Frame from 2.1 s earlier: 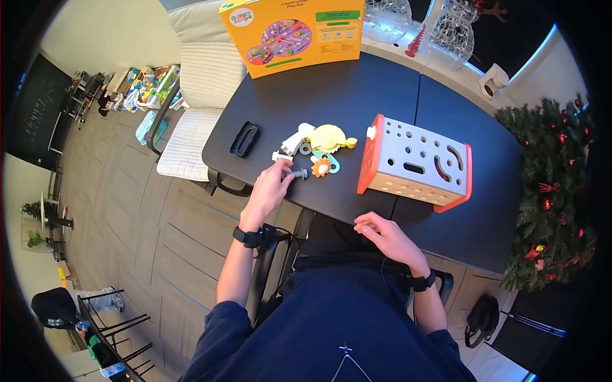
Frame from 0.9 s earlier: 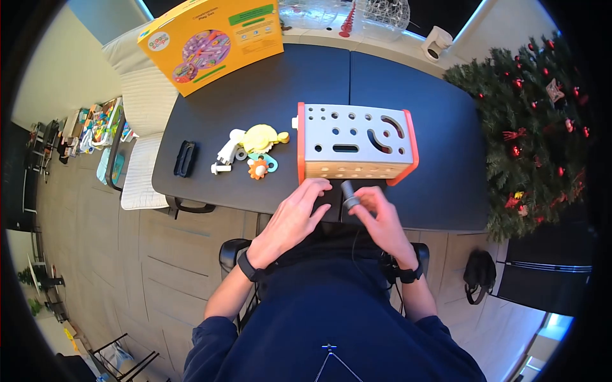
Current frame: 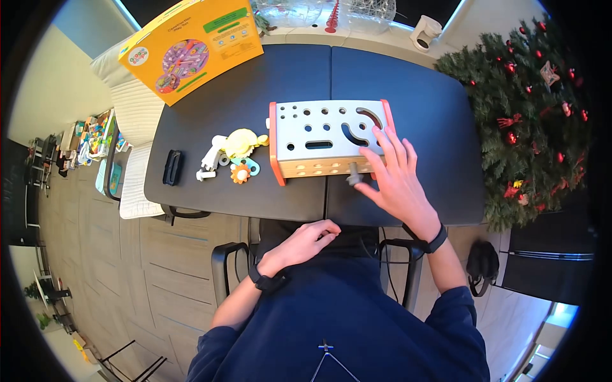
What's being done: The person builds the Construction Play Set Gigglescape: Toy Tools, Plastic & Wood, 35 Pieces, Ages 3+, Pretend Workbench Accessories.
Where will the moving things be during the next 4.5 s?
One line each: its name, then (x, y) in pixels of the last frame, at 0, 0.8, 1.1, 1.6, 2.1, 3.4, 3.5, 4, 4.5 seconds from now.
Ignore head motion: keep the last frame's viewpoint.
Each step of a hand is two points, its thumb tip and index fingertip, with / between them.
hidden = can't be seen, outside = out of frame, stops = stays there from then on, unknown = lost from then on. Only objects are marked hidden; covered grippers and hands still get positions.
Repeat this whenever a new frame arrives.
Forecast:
wooden toy toolbox with red ends: (330, 139) (330, 139) (330, 139) (328, 134) (343, 140) (329, 175) (327, 175) (323, 172) (320, 172)
gray toy bolt: (354, 175) (350, 165) (349, 164) (349, 161) (384, 154) (351, 190) stops
gray toy nut: (224, 159) hidden hidden (212, 156) (255, 184) (292, 197) (292, 195) (317, 190) (340, 185)
left hand: (334, 236)/(337, 231) (226, 169)/(228, 167) (220, 166)/(219, 162) (216, 165)/(212, 165) (258, 191)/(253, 191) (292, 200)/(292, 202) (292, 199)/(289, 199) (318, 184)/(326, 172) (333, 192)/(337, 175)
right hand: (365, 183)/(366, 151) (355, 170)/(358, 143) (349, 172)/(358, 141) (351, 168)/(361, 145) (388, 149)/(374, 152) (360, 196)/(362, 190) (362, 194)/(363, 190) (363, 190)/(360, 190) (365, 191)/(357, 187)

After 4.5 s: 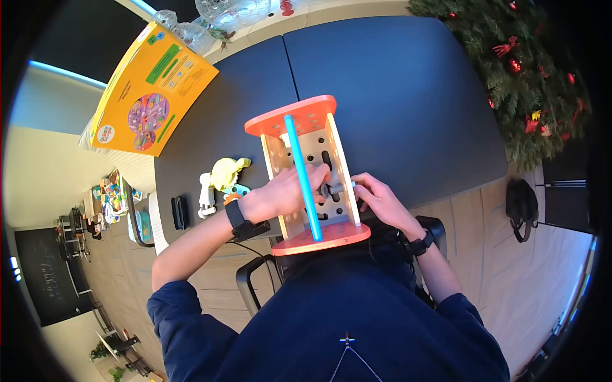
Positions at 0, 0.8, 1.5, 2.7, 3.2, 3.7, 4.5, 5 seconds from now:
gray toy bolt: (342, 187) (351, 186) (357, 183) (356, 184) (351, 191) stops
gray toy nut: (325, 190) (336, 189) (341, 186) (340, 187) (338, 193) stops
left hand: (321, 199)/(319, 181) (335, 194)/(326, 181) (342, 194)/(335, 184) (341, 196)/(337, 184) stops
right hand: (357, 186)/(348, 183) (361, 192)/(358, 179) (368, 188)/(364, 177) (368, 184)/(364, 177) (359, 182)/(358, 185) stops

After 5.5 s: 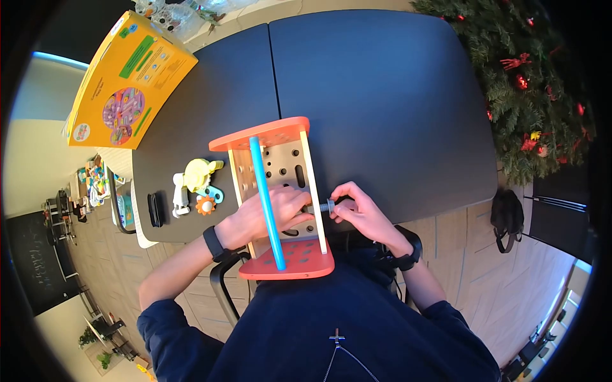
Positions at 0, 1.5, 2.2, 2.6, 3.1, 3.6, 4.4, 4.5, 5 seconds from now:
right hand: (337, 199)/(335, 199) (334, 200)/(333, 202) (333, 206)/(329, 202) (330, 201)/(328, 199) (329, 204)/(330, 204) (331, 201)/(329, 209) (325, 203)/(328, 214) (325, 204)/(330, 213) (324, 201)/(326, 210)

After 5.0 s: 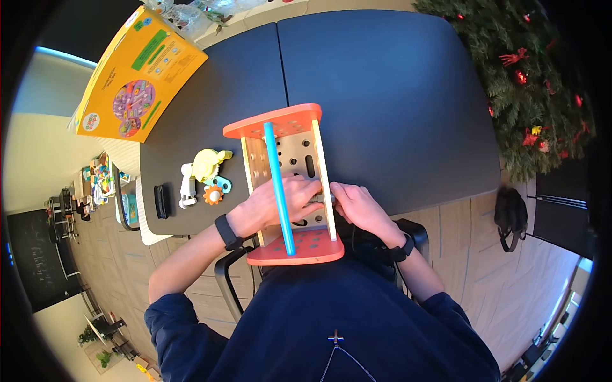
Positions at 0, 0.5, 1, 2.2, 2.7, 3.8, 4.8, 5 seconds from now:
wooden toy toolbox with red ends: (286, 184) (286, 185) (286, 184) (281, 182) (283, 148) (270, 149) stops
gray toy bolt: hidden hidden hidden (315, 192) (344, 142) (306, 176) stops
orange gear with white peg: (212, 195) (212, 195) (212, 195) (212, 195) (212, 195) (212, 192) (278, 204) (278, 203)
left hand: (320, 206)/(315, 191) (319, 205)/(313, 191) (318, 205)/(314, 192) (255, 187)/(272, 172) (253, 185)/(259, 152) (210, 199)/(201, 193) (265, 226)/(257, 213) (264, 224)/(253, 207)
right hand: (332, 188)/(334, 198) (332, 190)/(331, 192) (332, 188)/(333, 188) (331, 182)/(334, 199) (328, 188)/(359, 152) (319, 185)/(314, 178) (280, 225)/(270, 202) (278, 217)/(272, 198)

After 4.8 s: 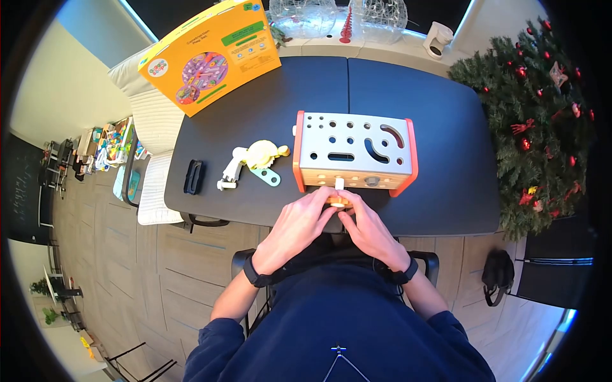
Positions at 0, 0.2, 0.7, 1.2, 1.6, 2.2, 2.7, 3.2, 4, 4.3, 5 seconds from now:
orange gear with white peg: (338, 200) (337, 199) (336, 194) (339, 183) (339, 180) stops
white toy bolt: (226, 184) (226, 184) (226, 184) (226, 184) (226, 184) (226, 184) (226, 184) (228, 185) (352, 166) (401, 151) (401, 152)
left hand: (334, 210)/(332, 196) (331, 209)/(329, 190) (337, 198)/(333, 155) (339, 190)/(329, 156) (340, 188)/(330, 158) (337, 184)/(330, 158) (319, 164)/(314, 139) (226, 194)/(221, 181) (349, 172)/(346, 160) (394, 156)/(386, 149) (389, 153)/(392, 147)
right hand: (340, 215)/(339, 192) (339, 209)/(339, 190) (342, 200)/(336, 187) (341, 196)/(344, 178) (343, 195)/(342, 180) (355, 178)/(329, 185) (346, 197)/(336, 199) (327, 227)/(321, 230) (386, 184)/(378, 181) (418, 152)/(404, 147) (419, 154)/(406, 147)

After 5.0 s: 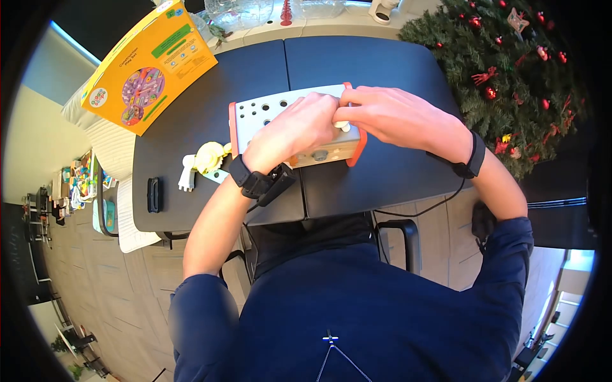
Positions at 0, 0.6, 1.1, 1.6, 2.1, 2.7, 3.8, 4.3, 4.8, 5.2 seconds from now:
left hand: (330, 128)/(333, 120) (337, 124)/(334, 115) (339, 125)/(331, 120) (341, 128)/(335, 121) (336, 126)/(339, 111) (342, 129)/(347, 89) (345, 132)/(335, 113) (351, 134)/(335, 119) (352, 144)/(339, 115) (352, 137)/(343, 106)
right hand: (360, 122)/(343, 117) (361, 120)/(341, 114) (355, 125)/(345, 111) (355, 122)/(342, 113) (354, 127)/(341, 115) (350, 128)/(346, 116) (345, 117)/(347, 110) (351, 120)/(356, 113) (347, 123)/(344, 116) (342, 129)/(340, 117)

